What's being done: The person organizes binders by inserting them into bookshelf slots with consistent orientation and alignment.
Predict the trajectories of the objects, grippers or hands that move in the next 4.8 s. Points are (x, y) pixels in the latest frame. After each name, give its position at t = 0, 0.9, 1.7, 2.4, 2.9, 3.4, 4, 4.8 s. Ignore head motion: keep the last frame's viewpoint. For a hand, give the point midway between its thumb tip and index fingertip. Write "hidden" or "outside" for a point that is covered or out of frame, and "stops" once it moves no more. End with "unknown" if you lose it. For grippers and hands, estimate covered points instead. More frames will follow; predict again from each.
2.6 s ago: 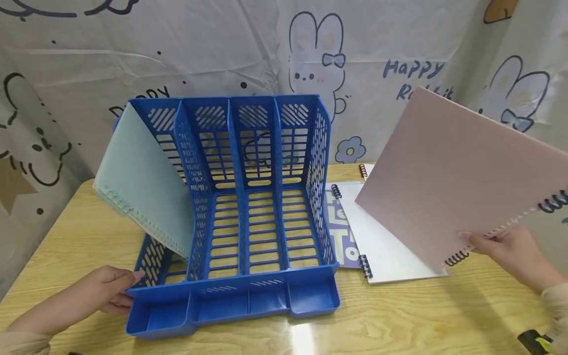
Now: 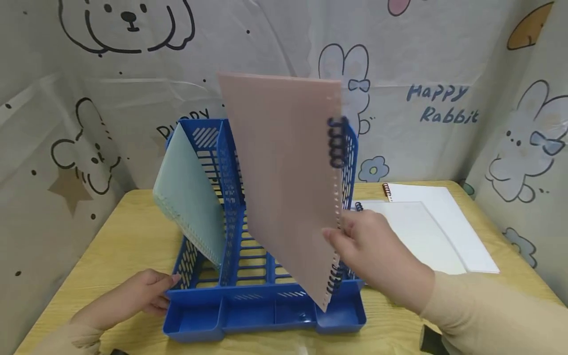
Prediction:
pink ring binder notebook: (288, 177) (262, 167) (241, 169) (230, 177) (242, 180) (248, 181) (218, 180) (224, 185)
right hand: (312, 223) (279, 193) (245, 219) (240, 249) (238, 247) (237, 228) (220, 221) (228, 223)

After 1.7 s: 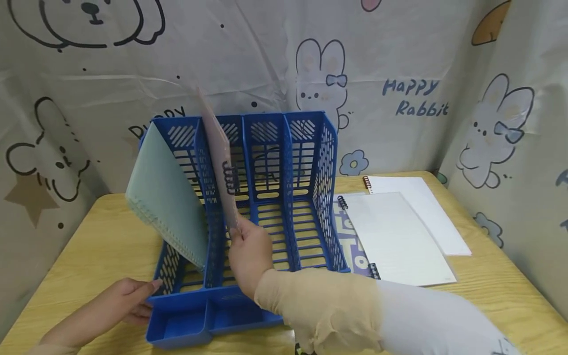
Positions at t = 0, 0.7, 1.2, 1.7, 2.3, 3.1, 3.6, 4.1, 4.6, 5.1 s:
pink ring binder notebook: (220, 168) (208, 176) (221, 179) (227, 180) (195, 180) (201, 186) (203, 186) (205, 191) stops
right hand: (227, 219) (223, 250) (220, 248) (217, 229) (200, 223) (209, 224) (217, 237) (219, 275) (250, 282) (285, 273)

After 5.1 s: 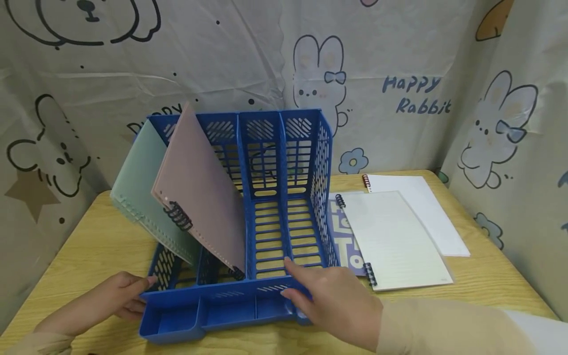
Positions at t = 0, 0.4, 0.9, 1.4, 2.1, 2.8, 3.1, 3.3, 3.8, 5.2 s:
translucent white notebook with dark rings: (393, 238) (393, 238) (393, 238) (393, 238) (388, 228) (387, 225) (389, 225) (391, 224) (392, 220) (408, 191)
right hand: (276, 272) (301, 254) (336, 233) (349, 235) (349, 240) (354, 244) unknown

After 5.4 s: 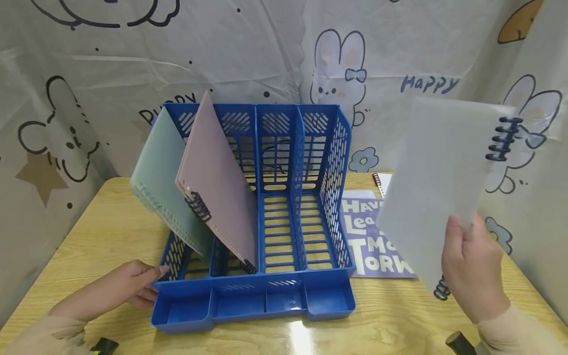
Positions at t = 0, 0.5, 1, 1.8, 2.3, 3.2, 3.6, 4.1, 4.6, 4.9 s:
translucent white notebook with dark rings: (439, 189) (414, 178) (344, 174) (286, 163) (279, 168) (274, 172) (272, 176) (270, 176) stops
right hand: (442, 212) (417, 216) (352, 207) (294, 175) (282, 184) (273, 199) (272, 211) (270, 209) (273, 211) (273, 213)

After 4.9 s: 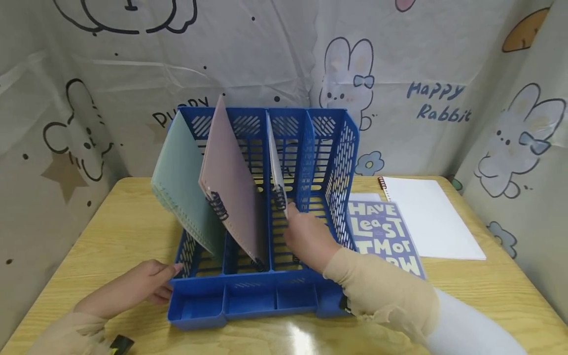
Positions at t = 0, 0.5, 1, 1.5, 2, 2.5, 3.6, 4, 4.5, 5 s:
purple notebook with lettering: (382, 237) (382, 237) (382, 237) (382, 237) (382, 237) (382, 237) (382, 237) (385, 222) (387, 223) (392, 223)
right hand: (283, 214) (276, 226) (290, 217) (322, 214) (367, 211) (382, 221) (348, 226) (348, 220) (346, 221) (347, 229)

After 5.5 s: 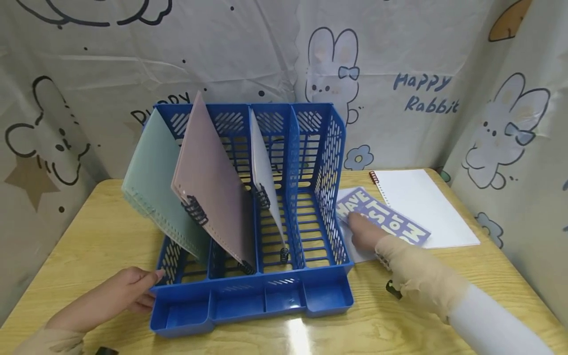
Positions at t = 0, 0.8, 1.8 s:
purple notebook with lettering: (382, 221) (381, 203) (393, 195)
right hand: (343, 225) (370, 203) (398, 203)

